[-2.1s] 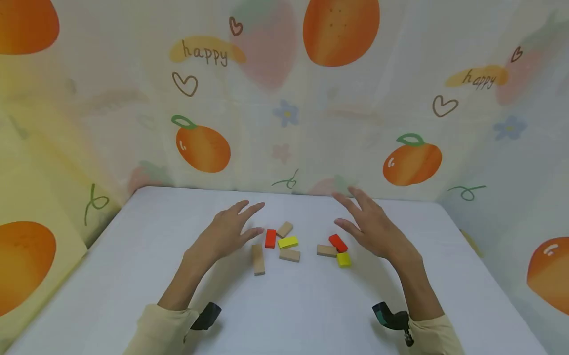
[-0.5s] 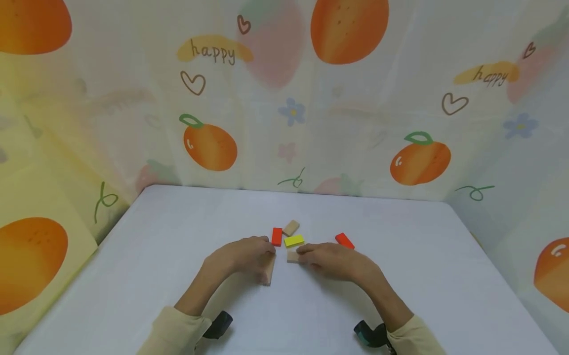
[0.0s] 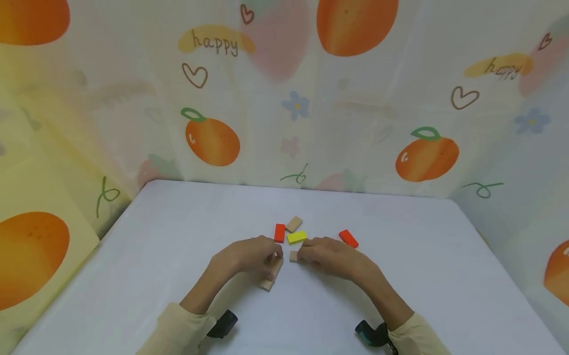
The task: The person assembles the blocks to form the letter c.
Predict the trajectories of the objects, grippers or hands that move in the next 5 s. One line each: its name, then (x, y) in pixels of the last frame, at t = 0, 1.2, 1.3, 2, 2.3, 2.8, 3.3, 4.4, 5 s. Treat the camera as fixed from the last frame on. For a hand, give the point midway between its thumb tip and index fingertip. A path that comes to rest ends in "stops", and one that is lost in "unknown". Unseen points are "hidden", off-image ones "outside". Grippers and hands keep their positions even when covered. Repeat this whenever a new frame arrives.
right hand: (298, 263) (291, 263) (291, 262) (291, 262) (290, 261) (290, 261) (288, 260) (286, 258) (291, 257)

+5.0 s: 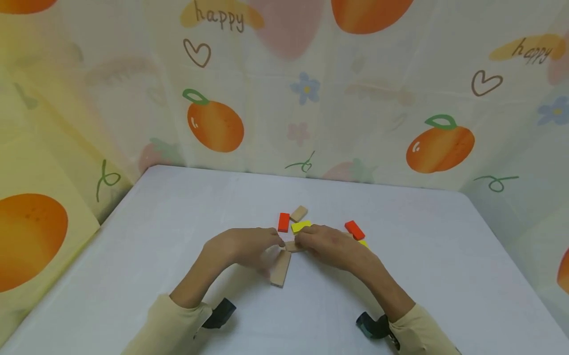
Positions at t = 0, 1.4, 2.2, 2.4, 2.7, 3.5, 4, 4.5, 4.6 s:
left hand: (273, 262) (276, 274) stops
right hand: (296, 249) (350, 202) (348, 215) (348, 221) (339, 231) (337, 241) (335, 241) (328, 237) (325, 239)

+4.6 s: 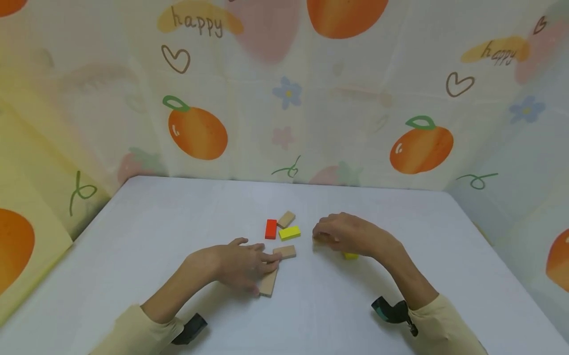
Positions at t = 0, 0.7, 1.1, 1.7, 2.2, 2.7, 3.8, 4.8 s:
plain wooden block: (322, 243) (307, 256) (307, 256) (307, 249) stops
right hand: (313, 243) (301, 257) (307, 256) (305, 252) (305, 254) (305, 253) (325, 234) (338, 230)

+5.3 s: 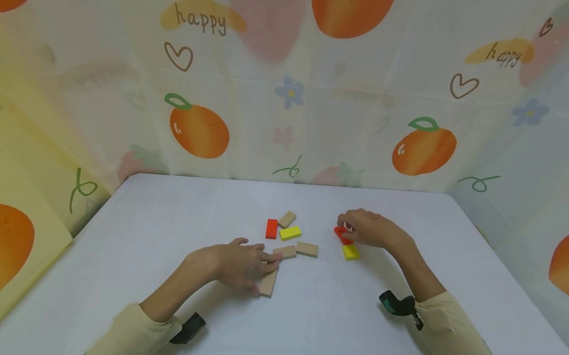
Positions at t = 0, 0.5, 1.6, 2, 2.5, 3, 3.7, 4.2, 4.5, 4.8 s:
red block: (343, 235) (343, 234) (341, 229) (337, 231) (332, 243) (329, 248) stops
right hand: (337, 234) (334, 235) (333, 233) (330, 235) (323, 249) (321, 252) (321, 255) (321, 254) (320, 255) (321, 248)

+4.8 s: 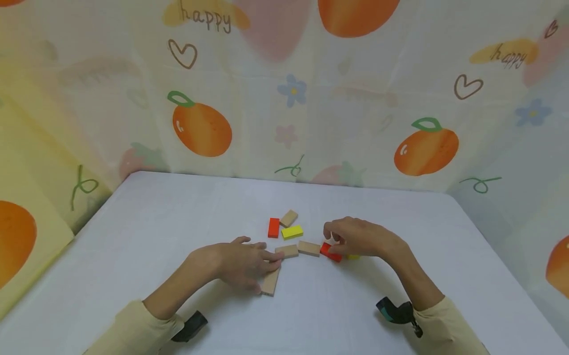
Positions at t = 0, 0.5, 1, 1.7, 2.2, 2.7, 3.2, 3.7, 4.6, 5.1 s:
yellow rectangular block: (293, 232) (293, 232) (292, 233) (292, 233) (299, 246) (279, 310) (271, 310) stops
right hand: (324, 248) (298, 234) (287, 236) (286, 236) (294, 253) (281, 313) (276, 323) (274, 323) (272, 324) (284, 301)

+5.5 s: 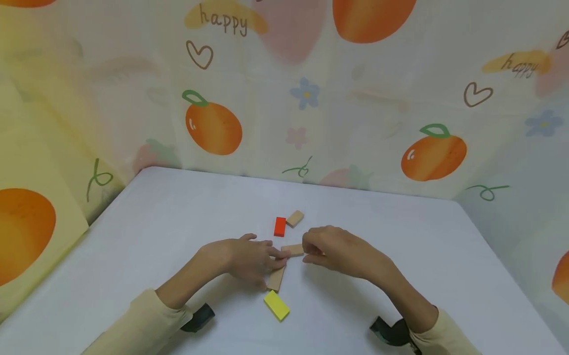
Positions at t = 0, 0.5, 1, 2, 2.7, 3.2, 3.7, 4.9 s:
red block: (280, 227) (280, 227) (278, 229) (290, 241) (298, 313) (297, 321) stops
right hand: (303, 261) (281, 230) (275, 229) (289, 245) (305, 314) (298, 325) stops

